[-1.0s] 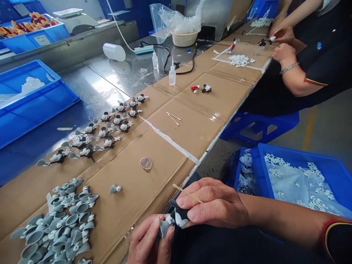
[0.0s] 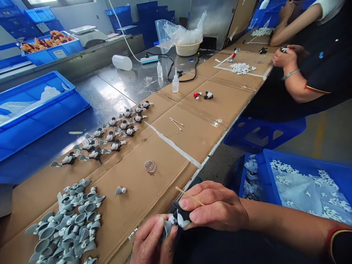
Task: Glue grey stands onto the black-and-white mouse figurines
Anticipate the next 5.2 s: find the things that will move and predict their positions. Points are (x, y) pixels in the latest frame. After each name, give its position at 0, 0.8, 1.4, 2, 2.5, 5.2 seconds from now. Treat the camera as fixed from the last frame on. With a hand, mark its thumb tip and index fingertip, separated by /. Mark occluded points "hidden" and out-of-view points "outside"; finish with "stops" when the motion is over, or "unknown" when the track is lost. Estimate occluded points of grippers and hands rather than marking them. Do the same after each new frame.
black-and-white mouse figurine: (183, 216) (182, 216) (181, 217) (179, 214) (172, 220) outside
grey cone-shaped stand: (168, 226) (168, 226) (168, 227) (165, 227) (155, 233) hidden
left hand: (169, 221)/(164, 220) (170, 222)/(163, 220) (168, 223)/(163, 221) (170, 227)/(158, 219) (176, 226)/(148, 203) outside
right hand: (193, 221)/(194, 220) (192, 222)/(194, 220) (192, 222)/(192, 219) (186, 222)/(188, 215) (182, 228)/(185, 220) unknown

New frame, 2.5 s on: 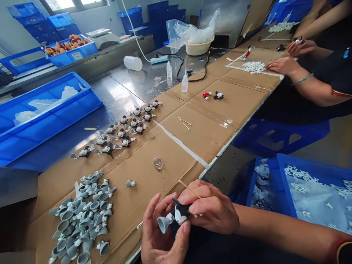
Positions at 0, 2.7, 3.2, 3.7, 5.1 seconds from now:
black-and-white mouse figurine: (180, 213) outside outside hidden hidden
wooden cotton swab: (190, 190) hidden hidden (200, 156) (220, 143)
left hand: (183, 218)/(157, 196) outside outside unknown

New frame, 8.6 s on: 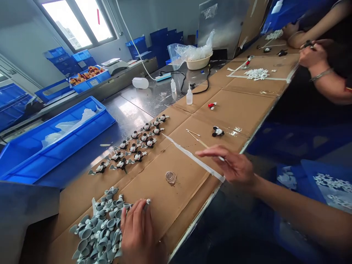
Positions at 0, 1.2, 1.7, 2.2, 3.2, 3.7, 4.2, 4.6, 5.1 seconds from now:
wooden cotton swab: (206, 147) (174, 171) (175, 170) (178, 184) (177, 190) (174, 173) (173, 172) (175, 180) (176, 187)
grey cone-shaped stand: (147, 202) (167, 208) (168, 203) (171, 201) stops
left hand: (149, 207)/(149, 199) (168, 208)/(161, 203) (168, 204)/(161, 200) (172, 201)/(166, 196) stops
right hand: (211, 157)/(202, 153) (171, 171)/(171, 173) (174, 166)/(175, 169) (177, 179)/(179, 183) (175, 189)/(173, 192) (173, 173)/(172, 175) (170, 172)/(170, 174) (173, 176)/(174, 179) (174, 184)/(174, 186)

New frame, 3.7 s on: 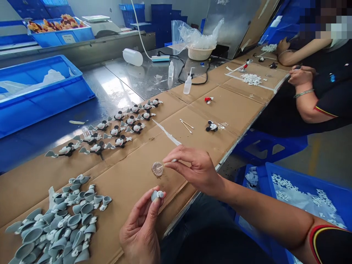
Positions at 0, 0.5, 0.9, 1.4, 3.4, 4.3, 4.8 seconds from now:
wooden cotton swab: (167, 164) (163, 163) (167, 172) (167, 180) (223, 119) (229, 159) (218, 181)
black-and-white mouse figurine: (212, 127) (212, 127) (212, 127) (212, 127) (219, 130) (231, 188) (224, 223)
grey cone-shaped stand: (157, 196) (157, 195) (156, 194) (157, 195) hidden hidden (192, 230)
right hand: (165, 164)/(164, 166) (161, 162)/(160, 165) (166, 168)/(166, 172) (165, 177)/(165, 180) (217, 133)/(215, 122) (221, 194)/(228, 169) (219, 243)/(228, 210)

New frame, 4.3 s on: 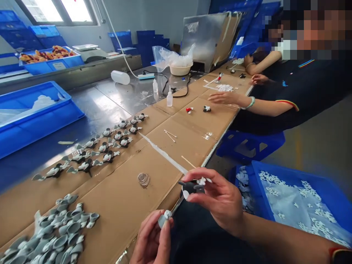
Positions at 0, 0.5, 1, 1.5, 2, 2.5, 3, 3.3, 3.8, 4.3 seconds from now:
wooden cotton swab: (191, 164) (179, 183) (178, 184) (177, 186) (176, 189) stops
black-and-white mouse figurine: (193, 188) (182, 217) (180, 220) (180, 219) (180, 223) stops
grey cone-shaped stand: hidden (166, 231) (166, 234) (166, 235) (167, 236) (168, 238) stops
right hand: (187, 194)/(190, 172) (180, 236)/(182, 205) (180, 239)/(180, 207) (179, 241)/(180, 210) (179, 245)/(179, 214) (180, 246)/(180, 216) (179, 243)/(180, 212) (179, 246)/(180, 213) stops

